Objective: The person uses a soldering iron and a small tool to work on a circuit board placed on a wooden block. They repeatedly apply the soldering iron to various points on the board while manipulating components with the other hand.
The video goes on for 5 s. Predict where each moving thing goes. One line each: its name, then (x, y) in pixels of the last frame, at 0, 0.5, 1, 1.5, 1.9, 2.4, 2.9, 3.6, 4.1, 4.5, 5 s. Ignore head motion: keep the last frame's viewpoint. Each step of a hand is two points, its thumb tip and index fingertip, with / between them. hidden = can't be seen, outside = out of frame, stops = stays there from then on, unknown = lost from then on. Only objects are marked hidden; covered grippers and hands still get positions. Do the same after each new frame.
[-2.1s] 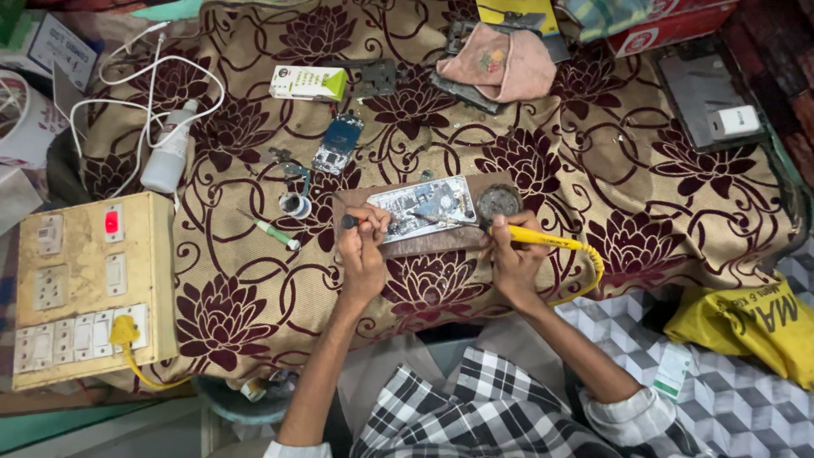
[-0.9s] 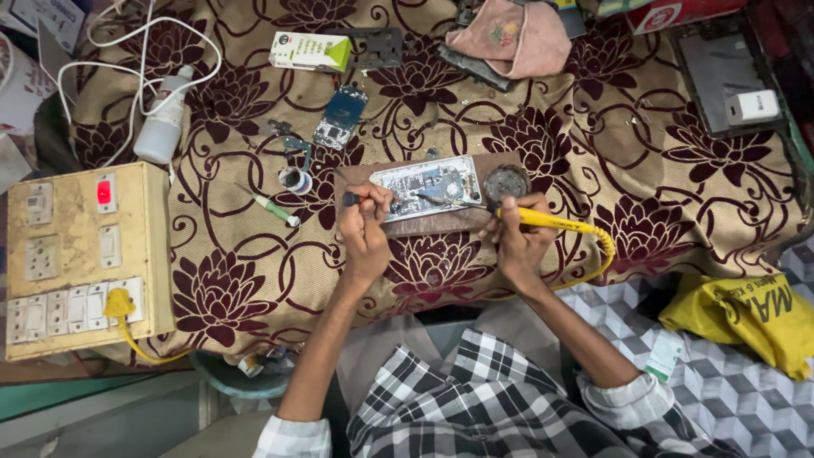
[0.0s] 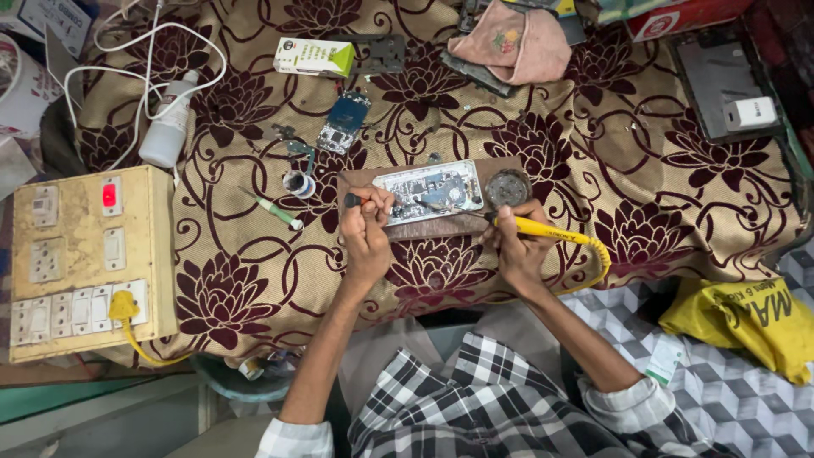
black and orange screwdriver: (361, 201) (363, 200) (364, 202) (362, 201) (360, 202) (368, 199) (363, 200) (373, 217) (359, 205) stops
left hand: (371, 199)/(380, 209) (374, 201)/(382, 208) (373, 208)/(380, 209) (370, 201)/(378, 207) (370, 200)/(378, 210) (376, 195)/(382, 203) (373, 199)/(381, 206) (387, 209)/(397, 221) (368, 200)/(381, 212) stops

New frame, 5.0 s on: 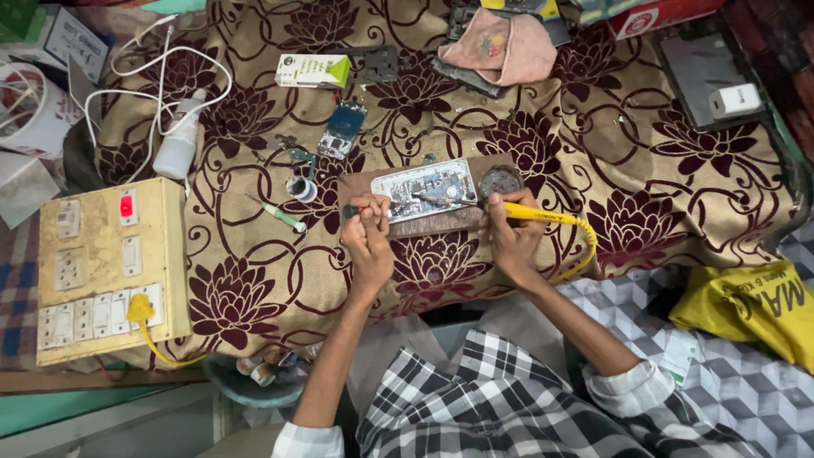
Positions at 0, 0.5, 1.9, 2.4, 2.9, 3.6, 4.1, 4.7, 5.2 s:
yellow soldering iron: (513, 210) (508, 208) (521, 217) (519, 214) (513, 215) (507, 217) (501, 231) (494, 249) (492, 252)
black and orange screwdriver: (360, 211) (360, 207) (367, 194) (362, 195) (362, 188) (361, 182) (357, 181) (355, 173) (355, 171)
left hand: (368, 204)/(380, 215) (369, 204)/(381, 207) (370, 189)/(383, 178) (360, 192)/(375, 177) (361, 186)/(374, 171) (365, 180)/(376, 172) (365, 181)/(377, 178) (362, 175)/(374, 177) (359, 170)/(373, 176)
right hand: (495, 199)/(495, 208) (496, 207)/(505, 196) (505, 212)/(512, 207) (499, 210)/(512, 204) (496, 209)/(503, 206) (490, 211)/(502, 209) (478, 221)/(496, 224) (476, 248)/(464, 232) (476, 247)/(455, 239)

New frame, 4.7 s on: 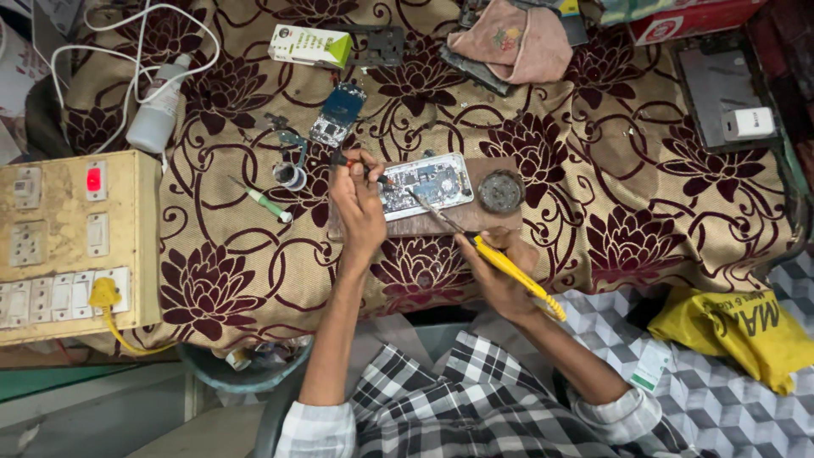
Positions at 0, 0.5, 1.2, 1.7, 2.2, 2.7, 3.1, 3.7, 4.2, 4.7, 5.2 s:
yellow soldering iron: (493, 256) (490, 257) (494, 248) (506, 248) (547, 244) (557, 228) (543, 229) (535, 226) (542, 217) (532, 215) (529, 211)
black and orange screwdriver: (352, 164) (352, 162) (358, 161) (370, 169) (355, 188) (358, 169) (348, 158) (367, 157) (344, 164) (363, 171) (370, 174)
left hand: (360, 167)/(372, 170) (357, 161)/(372, 169) (356, 159)/(377, 171) (370, 164)/(388, 171) (355, 186)/(375, 179) (361, 169)/(372, 170) (338, 151)/(358, 147) (372, 155)/(389, 162) (346, 162)/(363, 165) (364, 167)/(385, 170) (375, 174)/(386, 184)
right hand: (474, 253)/(463, 236) (473, 250)/(453, 241) (478, 254)/(463, 242) (484, 242)/(499, 231) (532, 237)/(533, 226) (540, 220)/(559, 215) (527, 222)/(539, 216) (517, 223)/(530, 216) (522, 215)/(542, 204) (523, 209)/(519, 201) (514, 196)/(506, 203)

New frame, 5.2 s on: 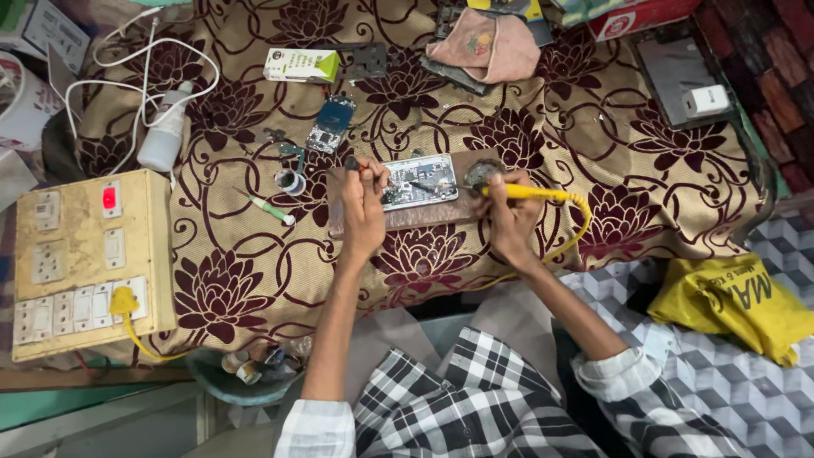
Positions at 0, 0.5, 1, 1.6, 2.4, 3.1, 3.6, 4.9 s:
yellow soldering iron: (511, 191) (492, 128) (486, 128) (477, 192) (503, 212) (495, 214) stops
black and orange screwdriver: (362, 169) (367, 169) (365, 169) (360, 203) (343, 181) (350, 158) (354, 164) (354, 180)
left hand: (366, 169)/(377, 179) (373, 171)/(382, 178) (371, 168)/(381, 178) (366, 202)/(379, 215) (349, 178)/(361, 187) (350, 157)/(364, 165) (358, 162)/(370, 168) (358, 174)/(372, 180)
right hand: (496, 178)/(489, 186) (475, 122)/(477, 147) (465, 127)/(467, 147) (454, 184)/(457, 189) (487, 206)/(489, 201) (477, 201)/(483, 207) (482, 204)/(488, 210) (468, 202)/(479, 202)

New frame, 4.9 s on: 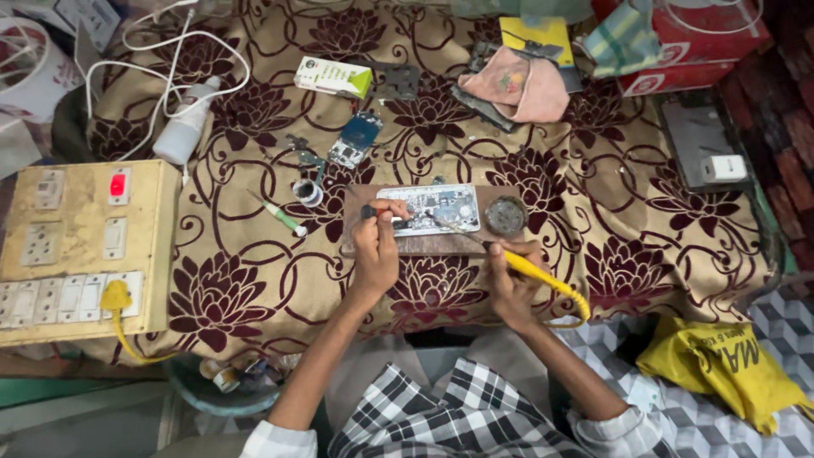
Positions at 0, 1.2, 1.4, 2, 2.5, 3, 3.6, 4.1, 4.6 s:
yellow soldering iron: (514, 261) (518, 263) (520, 265) (520, 251) (493, 269) (503, 285) (505, 269) (574, 280) (628, 260)
black and orange screwdriver: (380, 214) (377, 214) (376, 214) (376, 213) (374, 214) (380, 213) (379, 209) (375, 208) (345, 205)
left hand: (386, 209)/(398, 214) (387, 212)/(400, 219) (388, 212)/(400, 219) (385, 210)/(396, 218) (384, 215)/(396, 224) (392, 210)/(399, 219) (387, 204)/(396, 213) (384, 203)/(395, 215) (345, 200)/(358, 203)
right hand: (491, 246)/(501, 247) (502, 257)/(510, 246) (506, 256)/(510, 249) (500, 234)/(507, 247) (470, 249)/(480, 252) (478, 261)/(486, 270) (483, 247)/(499, 277) (586, 264)/(586, 263) (626, 248)/(640, 246)

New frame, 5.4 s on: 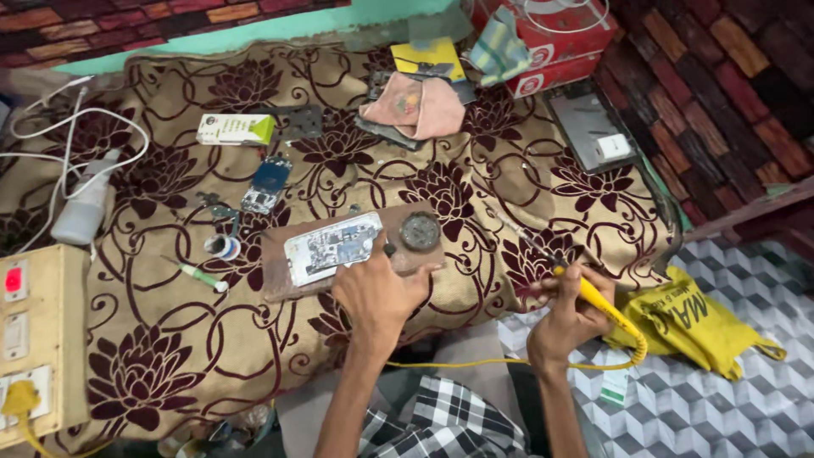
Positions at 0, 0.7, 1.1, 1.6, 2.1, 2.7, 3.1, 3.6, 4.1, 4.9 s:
yellow soldering iron: (579, 285) (527, 326) (514, 333) (537, 313) (528, 314) (519, 309) (538, 307) (538, 279) (516, 261) (453, 277)
black and orange screwdriver: (388, 249) (397, 255) (411, 301) (407, 324) (396, 341) (401, 341) (405, 341) (397, 274) (352, 251) (269, 262)
white phone with exposed circuit board: (336, 248) (336, 248) (336, 248) (336, 248) (336, 248) (336, 248) (336, 248) (336, 248) (323, 251) (316, 266)
round metal flux tin: (418, 230) (420, 230) (424, 256) (410, 265) (388, 266) (393, 257) (401, 257) (401, 245) stops
left hand: (428, 265)/(384, 232) (432, 254)/(396, 220) (430, 278)/(400, 234) (425, 286)/(386, 250) (393, 281)/(372, 257) (392, 281)/(384, 262) (404, 283)/(380, 258) (424, 259)/(379, 234) (385, 273)/(332, 242) (291, 264)/(251, 227)
right hand: (578, 270)/(579, 270) (513, 315)/(527, 307) (494, 320)/(511, 313) (550, 294)/(542, 302) (528, 299)/(525, 308) (520, 298)/(520, 294) (550, 287)/(545, 300) (556, 284)/(542, 265) (535, 262)/(510, 268) (444, 268)/(443, 265)

